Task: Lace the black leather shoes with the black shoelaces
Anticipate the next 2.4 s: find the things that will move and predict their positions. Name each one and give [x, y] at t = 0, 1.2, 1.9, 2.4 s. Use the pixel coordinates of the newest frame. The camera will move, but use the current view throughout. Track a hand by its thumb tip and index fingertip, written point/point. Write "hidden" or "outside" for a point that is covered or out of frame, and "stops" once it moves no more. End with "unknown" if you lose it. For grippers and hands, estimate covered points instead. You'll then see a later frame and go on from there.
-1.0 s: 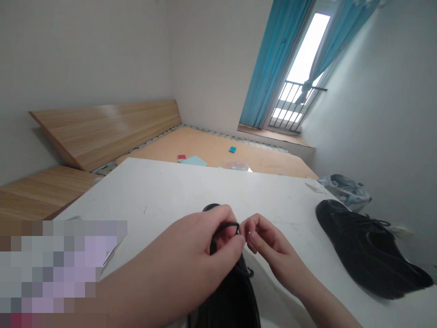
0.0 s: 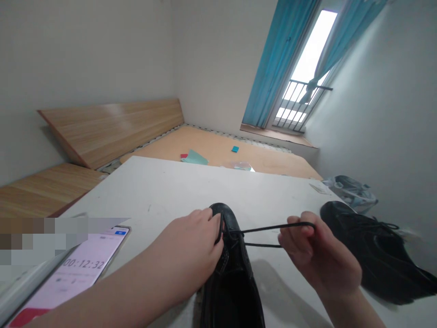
black shoelace: [266, 229] [241, 236] [263, 199] [264, 229]
left hand: [221, 229]/[220, 240] [197, 231]/[200, 234] [207, 188]/[208, 208] [212, 184]/[204, 213]
right hand: [312, 223]/[303, 236] [251, 241]/[251, 245] [312, 195]/[314, 210] [281, 228]/[266, 210]

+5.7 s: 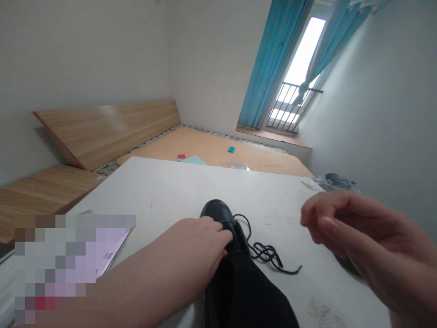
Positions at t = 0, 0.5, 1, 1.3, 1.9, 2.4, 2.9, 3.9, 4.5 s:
black leather shoe: [224, 257] [223, 247] [215, 265] [209, 277] [211, 278] [210, 277] [211, 278] [207, 281] [206, 283]
black shoelace: [265, 252] [265, 252] [265, 252] [265, 252] [265, 252] [257, 235] [298, 188] [219, 224] [217, 261]
black insole: [258, 296] [256, 294] [282, 257] [235, 264] [234, 267] [234, 266] [236, 267] [236, 276] [235, 278]
right hand: [304, 220]/[308, 230] [275, 267]/[250, 266] [295, 244]/[271, 239] [262, 262]/[239, 262] [257, 247]/[249, 207] [260, 237]/[259, 243] [301, 166]/[315, 207] [209, 237]/[223, 248] [228, 244]/[223, 253]

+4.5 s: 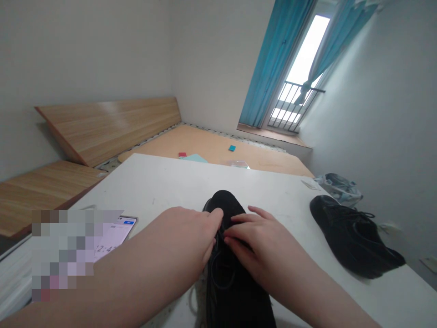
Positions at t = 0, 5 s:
black leather shoe: [210, 275] [165, 162]
black leather shoe: [353, 239] [284, 256]
black shoelace: [223, 253] [168, 150]
black insole: [237, 272] [164, 146]
right hand: [231, 239]/[226, 248] [290, 281]/[291, 278]

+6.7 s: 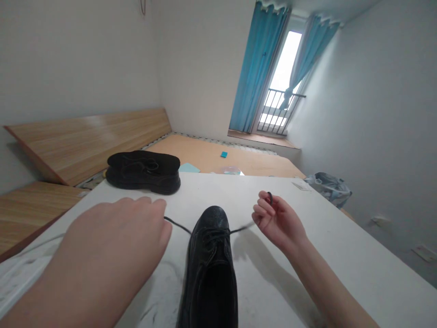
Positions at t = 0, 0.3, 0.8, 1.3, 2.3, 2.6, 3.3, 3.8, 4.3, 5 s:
black leather shoe: [210, 269] [212, 267] [219, 266] [223, 267] [221, 268] [221, 267] [220, 265] [220, 265] [217, 265] [223, 268]
black shoelace: [217, 235] [228, 235] [223, 238] [225, 240] [230, 239] [232, 238] [231, 231] [233, 229] [224, 235] [227, 233]
left hand: [155, 218]/[150, 234] [189, 242]/[190, 243] [198, 246]/[214, 241] [207, 246]/[218, 256] [211, 244]/[216, 240] [210, 253]/[216, 243] [217, 226]/[222, 239] [215, 223]/[225, 245] [204, 230]/[213, 239] [214, 245]/[218, 256]
right hand: [266, 194]/[266, 199] [250, 217]/[245, 217] [241, 257]/[228, 242] [242, 256]/[233, 258] [227, 237]/[233, 241] [231, 229]/[233, 238] [242, 227]/[245, 223] [253, 207]/[254, 222] [256, 285]/[237, 310] [229, 230]/[226, 235]

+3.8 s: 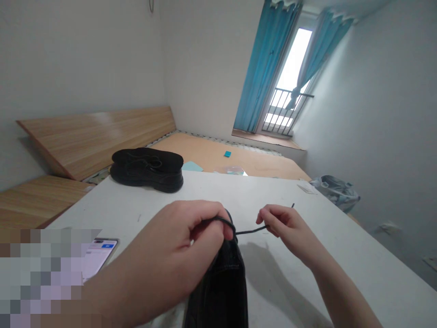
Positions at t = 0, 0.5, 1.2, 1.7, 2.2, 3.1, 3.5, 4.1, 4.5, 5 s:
black leather shoe: [223, 273] [218, 269] [224, 273] [216, 273] [216, 273] [217, 269] [213, 274] stops
black shoelace: [236, 231] [227, 237] [229, 236] [235, 224] [252, 226] [227, 213] [241, 205] [236, 239] [233, 209] [231, 228]
left hand: [218, 226]/[228, 250] [205, 232]/[215, 241] [216, 248]/[220, 260] [215, 214]/[229, 232] [223, 218]/[215, 236] [216, 222]/[219, 224] [212, 217]/[210, 223] [200, 240]/[197, 245] [182, 212]/[172, 227] [230, 230]/[239, 249]
right hand: [257, 210]/[258, 226] [262, 297]/[240, 324] [232, 232]/[228, 237] [245, 222]/[236, 228] [297, 214]/[291, 233] [233, 232]/[233, 233] [255, 222]/[261, 231] [243, 250]/[249, 259] [267, 201]/[268, 213] [237, 245]/[227, 218]

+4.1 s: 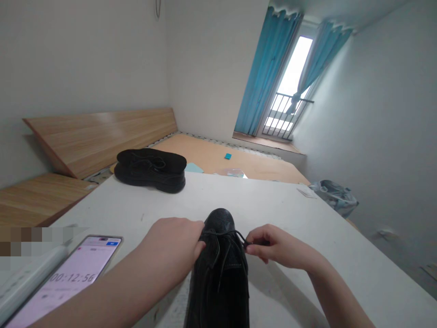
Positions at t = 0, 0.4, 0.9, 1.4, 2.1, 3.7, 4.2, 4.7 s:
black leather shoe: [220, 272] [219, 273] [219, 273] [208, 235] [228, 278] [217, 237] [220, 305] [232, 297]
black shoelace: [239, 239] [237, 209] [237, 226] [289, 242] [252, 263] stops
black insole: hidden hidden hidden hidden hidden hidden [240, 298] [369, 239]
left hand: [204, 239]/[201, 244] [188, 211]/[178, 226] [237, 228]/[244, 245] [258, 281]/[256, 264] [217, 259]/[224, 257] [208, 257]/[214, 256] [209, 265]/[227, 243] [228, 280]/[233, 251]
right hand: [245, 250]/[250, 258] [268, 203]/[269, 214] [240, 244]/[231, 218] [280, 224]/[273, 238] [265, 276]/[254, 280] unknown

